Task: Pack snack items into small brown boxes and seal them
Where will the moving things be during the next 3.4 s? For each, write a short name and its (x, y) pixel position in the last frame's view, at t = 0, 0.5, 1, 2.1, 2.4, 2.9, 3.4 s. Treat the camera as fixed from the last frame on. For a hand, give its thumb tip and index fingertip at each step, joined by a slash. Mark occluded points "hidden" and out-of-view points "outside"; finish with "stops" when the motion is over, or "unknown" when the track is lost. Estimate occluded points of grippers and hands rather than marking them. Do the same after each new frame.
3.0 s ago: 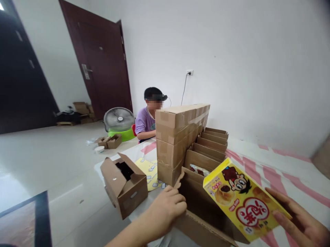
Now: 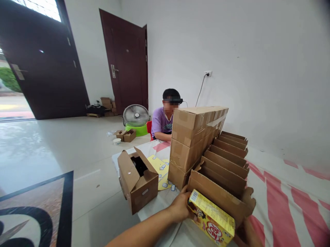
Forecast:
yellow snack carton: (211, 219) (217, 206) (218, 194) (214, 179) stops
small brown cardboard box: (219, 200) (223, 190) (222, 177) (223, 168) stops
left hand: (200, 224)/(200, 202) (204, 210)/(204, 191) unknown

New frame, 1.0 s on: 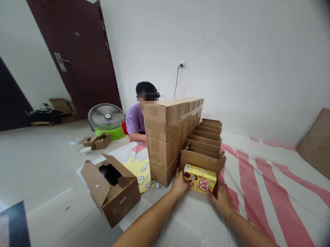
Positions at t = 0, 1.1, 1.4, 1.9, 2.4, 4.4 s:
yellow snack carton: (200, 180) (196, 168) stops
small brown cardboard box: (202, 164) (202, 155) stops
small brown cardboard box: (112, 189) (112, 189) (112, 189) (112, 189) hidden (199, 216)
right hand: (208, 189)/(214, 177) (208, 195)/(207, 187) (208, 195)/(207, 192) stops

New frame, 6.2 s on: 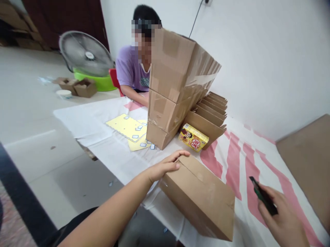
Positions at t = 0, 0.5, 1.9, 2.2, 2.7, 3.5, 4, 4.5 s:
small brown cardboard box: (199, 196) (199, 199) (204, 195) (204, 193) (204, 192) (204, 189) (207, 193) (209, 200)
green utility knife: (264, 196) (208, 163) (257, 209) (250, 210) (258, 232) stops
left hand: (181, 167)/(189, 155) (182, 168)/(190, 156) (186, 173)/(193, 160) (186, 172)/(192, 160) (187, 172)/(193, 160) (187, 171)/(192, 158) (189, 172)/(193, 159) (192, 187)/(185, 169)
right hand: (257, 202)/(256, 187) (204, 171)/(192, 161) (268, 216)/(244, 203) (251, 213)/(246, 200) (244, 203)/(241, 194) outside outside (264, 241)/(258, 231)

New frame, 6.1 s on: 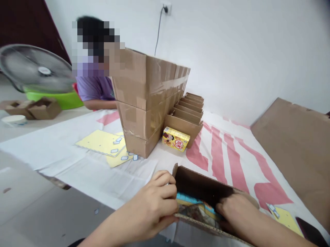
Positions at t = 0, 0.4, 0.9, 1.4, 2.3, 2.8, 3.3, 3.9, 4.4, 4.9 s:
small brown cardboard box: (211, 206) (208, 197) (223, 200) (223, 200) (223, 200) (184, 153) (180, 139) stops
cartoon-printed snack bag: hidden (201, 201) (227, 139) (194, 114) hidden hidden (179, 170) (181, 163) (182, 162) (179, 164)
left hand: (181, 214)/(173, 217) (178, 206)/(173, 212) (189, 152)/(183, 127) (196, 113)/(187, 109) (153, 224)/(160, 166) (160, 171)/(152, 156) (168, 158)/(163, 156) (170, 149)/(168, 149) (174, 164)/(172, 152) (86, 129)/(82, 140)

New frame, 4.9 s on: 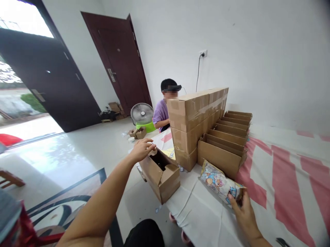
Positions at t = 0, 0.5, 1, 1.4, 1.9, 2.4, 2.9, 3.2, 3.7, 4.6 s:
small brown cardboard box: (159, 174) (160, 176) (173, 195) (212, 219) (222, 220) (224, 228) (225, 228) (223, 223) (220, 227) (223, 225)
green utility knife: (283, 243) (283, 243) (283, 243) (283, 243) (283, 243) (283, 243) outside (243, 204) (218, 186) outside
cartoon-printed snack bag: (221, 184) (221, 184) (218, 181) (217, 176) stops
left hand: (157, 144)/(155, 151) (159, 153)/(158, 150) (174, 166)/(169, 167) (205, 178)/(196, 178) (208, 186)/(212, 181) (202, 184)/(210, 185) (196, 183)/(204, 183) (192, 192)/(200, 184) (191, 192)/(200, 184) (194, 190)/(204, 182)
right hand: (230, 194)/(235, 188) (229, 194)/(234, 189) (229, 187)/(231, 185) (234, 216)/(228, 196) outside/(215, 207) (294, 235)/(286, 218) outside (262, 213)/(239, 196) (221, 196)/(209, 186) outside

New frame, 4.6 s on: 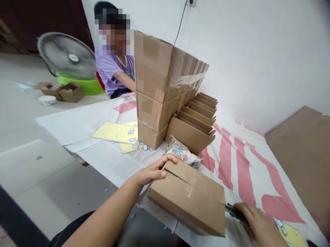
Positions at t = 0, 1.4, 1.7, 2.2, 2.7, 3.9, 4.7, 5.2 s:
small brown cardboard box: (188, 197) (190, 200) (190, 200) (188, 198) (191, 194) (194, 197) (192, 208) (193, 204)
green utility knife: (238, 213) hidden hidden hidden (243, 226) stops
left hand: (166, 175)/(176, 163) (173, 176)/(183, 161) (173, 177)/(182, 163) (173, 177)/(182, 162) (174, 175)/(181, 161) (170, 167)/(180, 154) outside/(191, 208) outside/(189, 212)
right hand: (243, 217)/(233, 206) (203, 196)/(197, 195) (196, 193)/(193, 197) (203, 188)/(203, 193) outside outside/(248, 239) (211, 225)/(197, 217) (191, 219)/(189, 202)

